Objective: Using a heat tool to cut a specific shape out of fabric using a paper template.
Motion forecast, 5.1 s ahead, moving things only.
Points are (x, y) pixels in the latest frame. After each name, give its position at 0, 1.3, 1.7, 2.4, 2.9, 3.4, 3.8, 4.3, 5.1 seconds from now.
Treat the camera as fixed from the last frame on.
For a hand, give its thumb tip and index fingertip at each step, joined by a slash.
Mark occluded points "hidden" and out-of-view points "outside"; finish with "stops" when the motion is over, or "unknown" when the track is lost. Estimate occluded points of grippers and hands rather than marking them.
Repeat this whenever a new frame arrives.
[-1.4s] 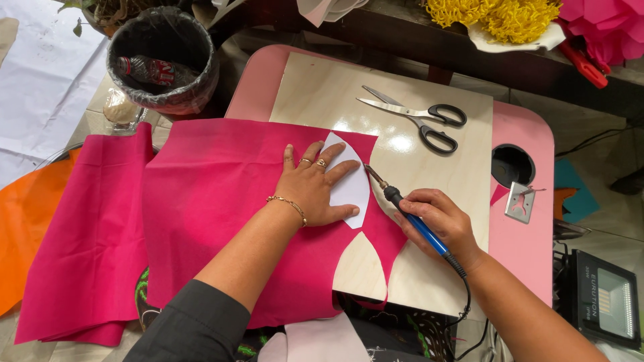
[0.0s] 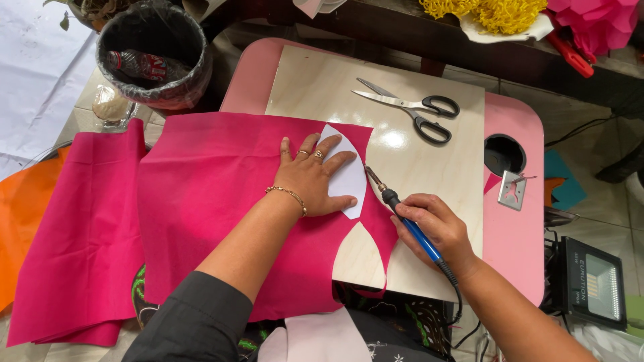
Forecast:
blue soldering iron: (411, 223) (407, 240) (405, 243) (402, 250) (400, 257) (397, 264) (398, 268) (413, 263) (399, 258)
pink fabric sheet with cutouts: (252, 209) (251, 211) (251, 210) (251, 211) (250, 211) (250, 211) (250, 211) (249, 218) (252, 224)
right hand: (396, 222)/(397, 209) (392, 233)/(393, 222) (390, 236)/(391, 226) (389, 243)/(389, 235) (387, 246)/(388, 240) (386, 251)/(386, 246) (387, 253)/(387, 248) (400, 249)/(401, 243) (386, 244)/(387, 238)

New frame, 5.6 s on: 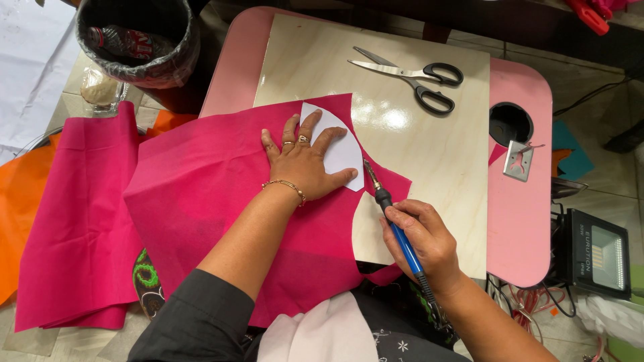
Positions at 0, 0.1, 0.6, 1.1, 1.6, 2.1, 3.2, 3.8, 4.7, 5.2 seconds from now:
blue soldering iron: (397, 231) (398, 231) (397, 237) (397, 246) (397, 254) (395, 261) (395, 271) (439, 245) (427, 167) (436, 153)
right hand: (385, 217)/(387, 211) (385, 218)/(387, 212) (384, 225)/(386, 218) (384, 235)/(389, 225) (383, 243)/(389, 233) (384, 249)/(387, 239) (383, 260)/(388, 250) (421, 234)/(419, 228) (392, 184)/(416, 161) (390, 173)/(421, 147)

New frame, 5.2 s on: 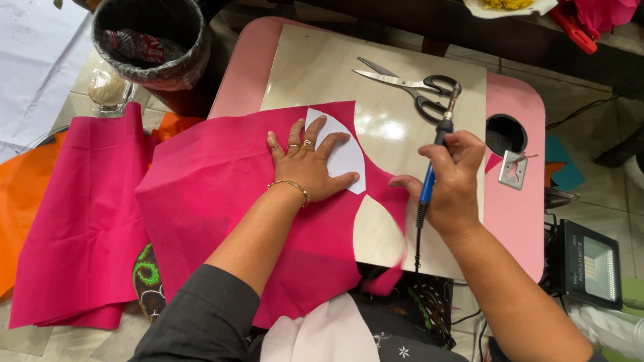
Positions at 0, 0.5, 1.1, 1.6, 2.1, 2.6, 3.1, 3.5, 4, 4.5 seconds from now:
blue soldering iron: (436, 159) (416, 151) (404, 253) (391, 249) (388, 246) (387, 246) (388, 250) (388, 247) (388, 250) (388, 255)
right hand: (392, 177)/(422, 153) (385, 169)/(407, 148) (391, 240)/(394, 229) (380, 237)/(382, 226) (377, 233)/(378, 224) (376, 231)/(377, 223) (377, 237)/(378, 228) (377, 232)/(378, 223) (376, 237)/(377, 228) (376, 243)/(378, 234)

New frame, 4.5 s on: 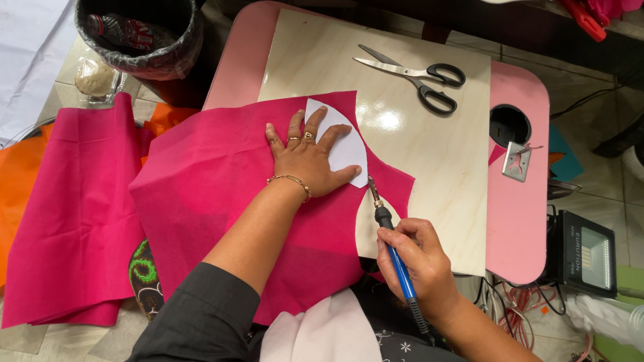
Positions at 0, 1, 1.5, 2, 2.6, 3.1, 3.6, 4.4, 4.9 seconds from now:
blue soldering iron: (393, 251) (396, 264) (428, 177) (423, 156) (445, 131) (437, 128) (404, 235) (417, 154) (409, 158)
pink fabric scrap: (395, 187) (395, 187) (395, 186) (394, 174) (405, 154) (402, 146) (405, 139) stops
left hand: (360, 169)/(347, 130) (359, 170)/(348, 131) (357, 169)/(347, 130) (357, 169)/(347, 130) (355, 172)/(347, 133) (354, 175)/(346, 136) (356, 172)/(347, 133) (353, 174)/(339, 124) (352, 175)/(338, 119)
right hand: (381, 239)/(383, 229) (384, 252)/(385, 242) (396, 182)/(418, 171) (392, 173)/(415, 151) (410, 151)/(436, 124) (410, 139)/(426, 126) (392, 221)/(401, 216) (399, 150)/(404, 138) (395, 156)/(397, 145)

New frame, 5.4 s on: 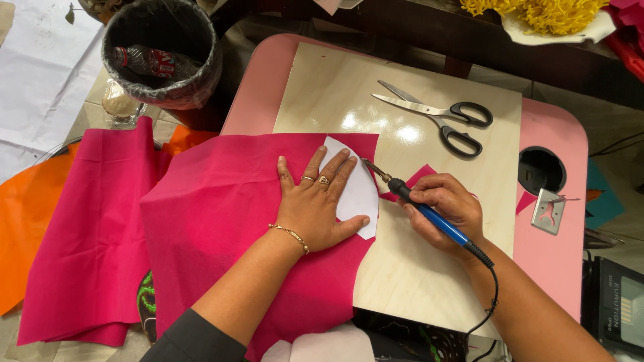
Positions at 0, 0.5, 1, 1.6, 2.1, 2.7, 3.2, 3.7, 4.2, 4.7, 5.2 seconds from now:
blue soldering iron: (425, 209) (424, 216) (424, 223) (426, 230) (427, 241) (426, 254) (423, 262) (423, 270) (422, 278) (427, 289) (427, 184)
left hand: (365, 221)/(352, 160) (365, 223)/(352, 160) (365, 222)/(352, 160) (366, 221)/(359, 165) (365, 220)/(359, 165) (367, 221)/(362, 171) (367, 220)/(366, 178) stops
right hand: (411, 205)/(412, 194) (410, 210)/(412, 199) (410, 215)/(410, 205) (413, 223)/(414, 214) (414, 235)/(414, 223) (411, 246)/(413, 238) (410, 253)/(411, 246) (408, 261)/(412, 255) (408, 268)/(411, 264) (411, 279)/(418, 271) (393, 192)/(419, 178)

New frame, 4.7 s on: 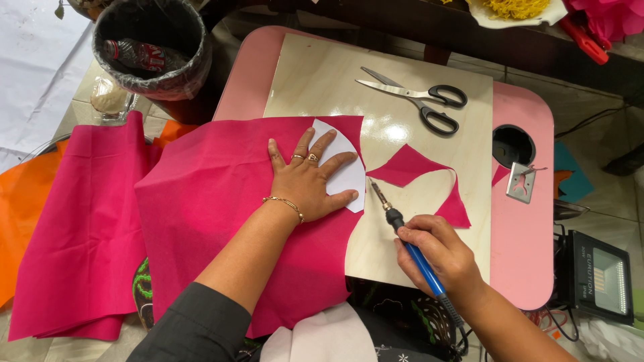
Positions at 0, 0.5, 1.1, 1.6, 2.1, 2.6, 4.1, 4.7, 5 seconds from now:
blue soldering iron: (413, 247) (410, 155) (391, 143) (384, 128) (376, 112) (370, 101) (394, 147) (389, 147) (390, 152)
pink fabric sheet with cutouts: (248, 216) (247, 217) (247, 216) (245, 215) (242, 214) (242, 214) (246, 204) stops
pink fabric scrap: (406, 166) (396, 166) (439, 158) (440, 158) (433, 156) (428, 152) (419, 92) stops
left hand: (357, 194)/(353, 155) (354, 194)/(352, 158) (349, 197)/(350, 163) (350, 198)/(350, 162) (347, 202)/(349, 166) (346, 203)/(349, 166) (347, 191)/(337, 145) stops
right hand: (398, 241)/(404, 232) (378, 165)/(402, 150) (357, 162)/(383, 135) (368, 151)/(379, 122) (352, 141)/(371, 108) (341, 125)/(364, 95) (374, 150)/(376, 137) (372, 149)/(372, 137) (372, 154)/(372, 141)

